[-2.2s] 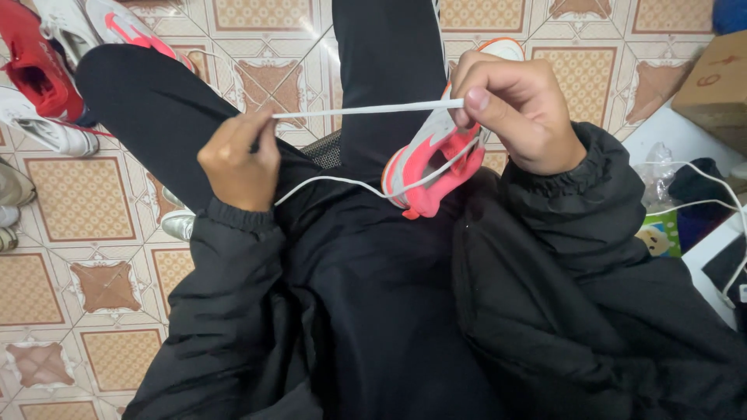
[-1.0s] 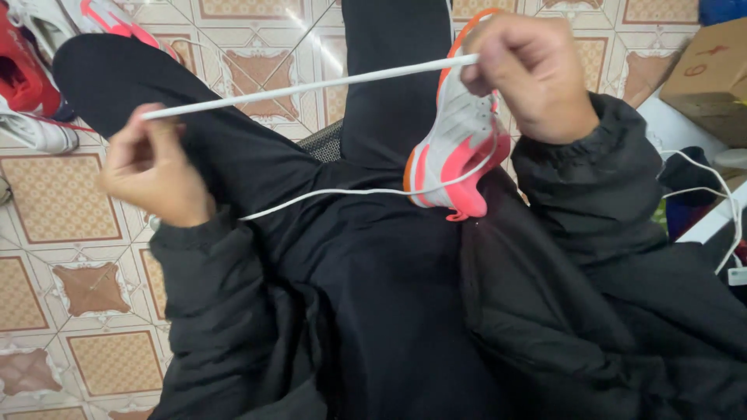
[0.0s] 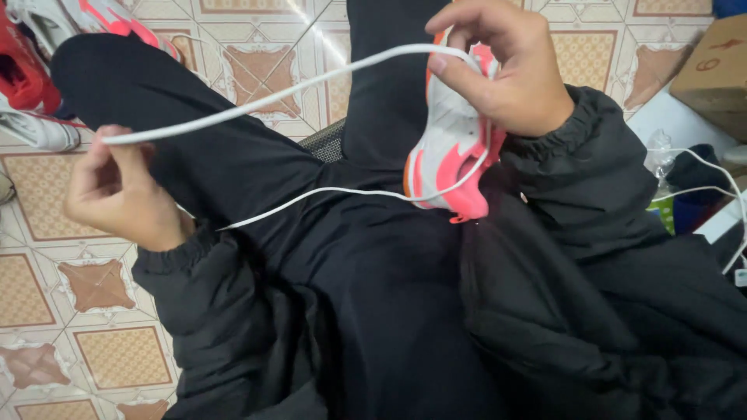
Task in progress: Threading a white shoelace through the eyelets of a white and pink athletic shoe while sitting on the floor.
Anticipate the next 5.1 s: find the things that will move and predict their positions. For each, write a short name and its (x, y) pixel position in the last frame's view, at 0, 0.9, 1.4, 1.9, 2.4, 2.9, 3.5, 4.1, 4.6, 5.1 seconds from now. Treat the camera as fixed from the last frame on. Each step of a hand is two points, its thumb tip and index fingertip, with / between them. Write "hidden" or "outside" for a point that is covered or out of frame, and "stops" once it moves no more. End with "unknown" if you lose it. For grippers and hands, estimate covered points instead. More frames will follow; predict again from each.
white and pink athletic shoe: (453, 128) (446, 104) (448, 97) (447, 92) (433, 89) (417, 92) (375, 94) stops
white shoelace: (292, 89) (465, 90) (461, 92) (443, 91) (434, 77) (409, 107) (401, 116) (404, 99) (366, 100) (361, 102)
left hand: (116, 131)/(119, 135) (425, 92)/(423, 83) (444, 96)/(431, 93) (428, 100)/(418, 95) (415, 125)/(413, 87) (382, 117)/(382, 86) (340, 114)/(337, 88) (342, 115)/(337, 87) (358, 123)/(347, 90) (354, 116)/(344, 91)
right hand: (439, 66)/(435, 30) (516, 84)/(533, 80) (458, 116)/(456, 105) (437, 109)/(433, 91) (425, 102)/(427, 100) (435, 122)/(436, 122) (490, 155)/(487, 149) (541, 163)/(541, 158) (402, 127)/(399, 103) (386, 116)/(394, 118)

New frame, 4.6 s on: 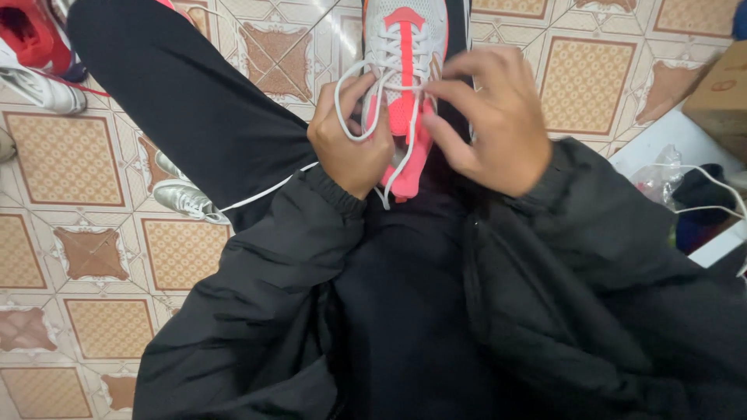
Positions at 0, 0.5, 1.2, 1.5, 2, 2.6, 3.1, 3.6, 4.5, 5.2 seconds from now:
white and pink athletic shoe: (405, 82) (404, 80) (400, 81) (398, 85) (403, 95) (418, 97) (418, 100) (414, 96) (417, 87) (416, 96)
white shoelace: (391, 84) (386, 85) (402, 99) (396, 102) (394, 110) (407, 110) (413, 112) (403, 108) (388, 103) (417, 107)
left hand: (380, 107)/(373, 71) (376, 100)/(369, 73) (373, 91)/(360, 86) (359, 102)/(358, 79) (323, 115)/(339, 99) (345, 107)/(337, 102) (368, 126)/(361, 120) (373, 109)/(366, 95) (403, 131)/(379, 80) (395, 130)/(385, 99)
right hand: (427, 113)/(428, 88) (411, 101)/(419, 104) (455, 124)/(457, 127) (452, 118)/(453, 122) (463, 125)/(463, 129) (494, 118)/(496, 122) (497, 112)/(502, 120) (468, 109)/(474, 107) (412, 96)/(413, 98) (475, 114)/(474, 114)

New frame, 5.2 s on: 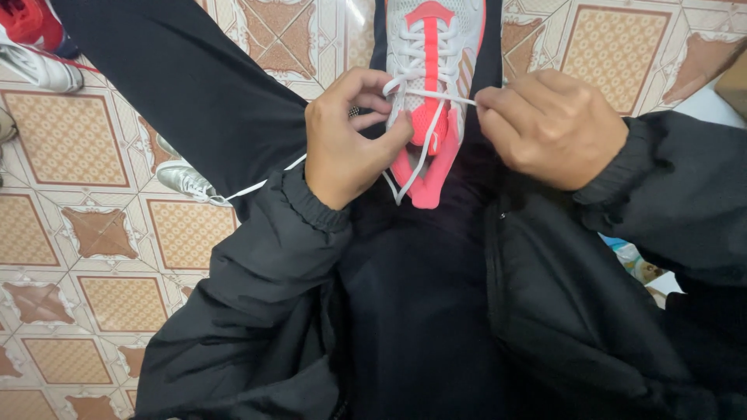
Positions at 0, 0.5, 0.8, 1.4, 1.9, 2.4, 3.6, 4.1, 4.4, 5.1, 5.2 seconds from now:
white and pink athletic shoe: (430, 82) (428, 86) (429, 87) (434, 83) (432, 81) (427, 78) (422, 83) (424, 86) (423, 86) (420, 93) (418, 93)
white shoelace: (430, 94) (432, 97) (430, 99) (410, 85) (408, 85) (406, 97) (400, 96) (417, 96) (423, 93) (420, 100) (420, 104)
left hand: (405, 120)/(395, 85) (398, 119)/(394, 105) (409, 124)/(390, 103) (390, 105)/(389, 101) (412, 103)/(399, 99) (420, 127)/(391, 82) (395, 112)/(380, 99) (394, 110)/(386, 90) (394, 121)/(392, 89) (391, 126)/(368, 81) (386, 129)/(369, 85)
right hand: (494, 103)/(494, 103) (504, 100)/(510, 108) (500, 127)/(509, 124) (422, 96)/(425, 92) (432, 97)/(431, 93) (441, 105)/(451, 109) (436, 96)/(433, 104) (444, 86)/(448, 85) (454, 85)/(461, 83) (456, 94)/(472, 94) (460, 102)/(476, 104)

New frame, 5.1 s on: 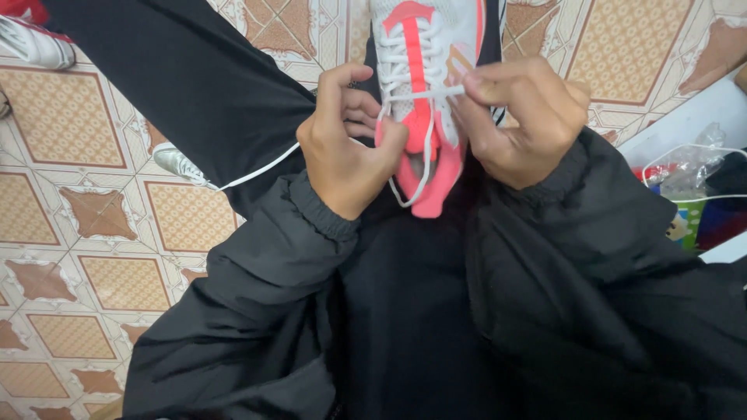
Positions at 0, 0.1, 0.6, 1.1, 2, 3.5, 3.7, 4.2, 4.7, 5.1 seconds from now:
white shoelace: (420, 94) (420, 100) (428, 114) (425, 112) (412, 112) (426, 119) (427, 124) (421, 138) (422, 146) (426, 139)
left hand: (388, 121)/(364, 74) (383, 124)/(365, 78) (406, 128)/(392, 108) (397, 119)/(388, 106) (403, 131)/(394, 117) (401, 127)/(373, 82) (403, 127)/(374, 83) (406, 119)/(376, 83) (408, 125)/(389, 88) (405, 120)/(394, 104)
right hand: (459, 90)/(476, 90) (463, 98)/(480, 102) (473, 138)/(482, 132) (450, 91)/(445, 85) (441, 87)/(448, 84) (434, 149)/(427, 142) (430, 155)/(421, 151) (419, 198)/(402, 183) (409, 193)/(417, 199) (414, 187)/(419, 187)

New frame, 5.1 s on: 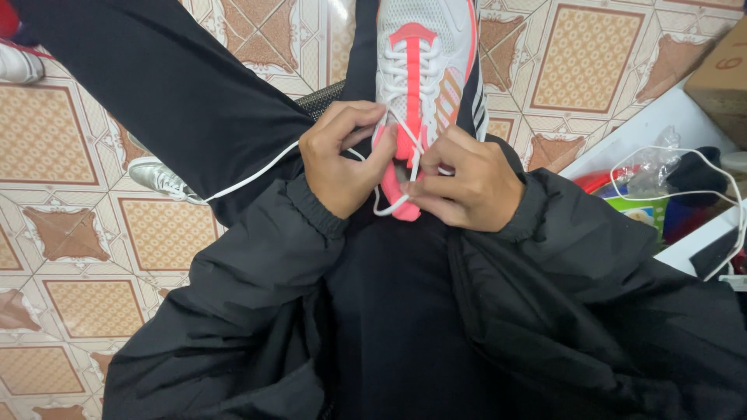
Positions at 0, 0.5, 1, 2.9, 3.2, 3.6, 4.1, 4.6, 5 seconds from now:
white and pink athletic shoe: (419, 96) (417, 100) (439, 112) (450, 94) (448, 105) (447, 114) (479, 130) (467, 150) (481, 169)
white shoelace: (414, 142) (427, 151) (460, 156) (554, 76) (562, 85) (554, 93) (487, 76) (494, 43) (561, 37)
left hand: (394, 125)/(383, 110) (412, 142)/(420, 117) (430, 167)/(434, 169) (452, 124)/(460, 106) (454, 134)/(464, 119) (447, 138)/(451, 138) (466, 101)/(454, 114) (675, 1)/(604, 58) unknown
right hand: (405, 188)/(409, 188) (436, 180)/(432, 176) (489, 171)/(488, 165) outside unknown

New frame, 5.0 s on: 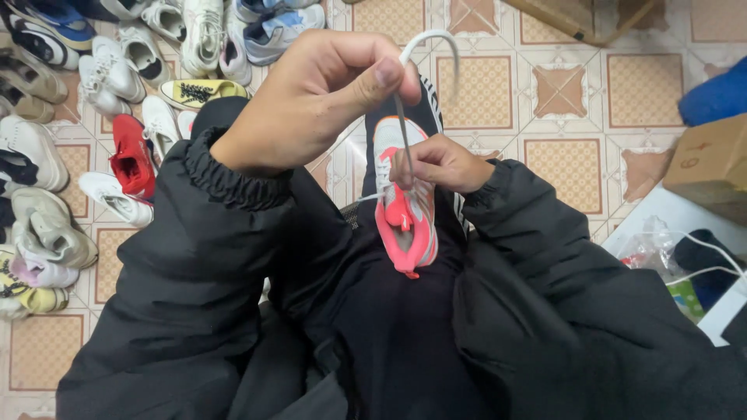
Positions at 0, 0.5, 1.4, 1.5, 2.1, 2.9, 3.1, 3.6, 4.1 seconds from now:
white and pink athletic shoe: (404, 192) (399, 221) (391, 184) stops
white shoelace: (402, 117) (454, 38) (572, 83) (548, 98) (465, 150) (409, 185) (404, 189) stops
left hand: (397, 72)/(410, 100) outside (398, 231)/(390, 204) (395, 226)/(390, 206) (389, 205)/(387, 216) (391, 209)/(386, 220) (392, 209)/(386, 219) (395, 210)/(391, 217) (400, 211)/(395, 222)
right hand: (412, 167)/(413, 184) (493, 80)/(477, 110) outside unknown

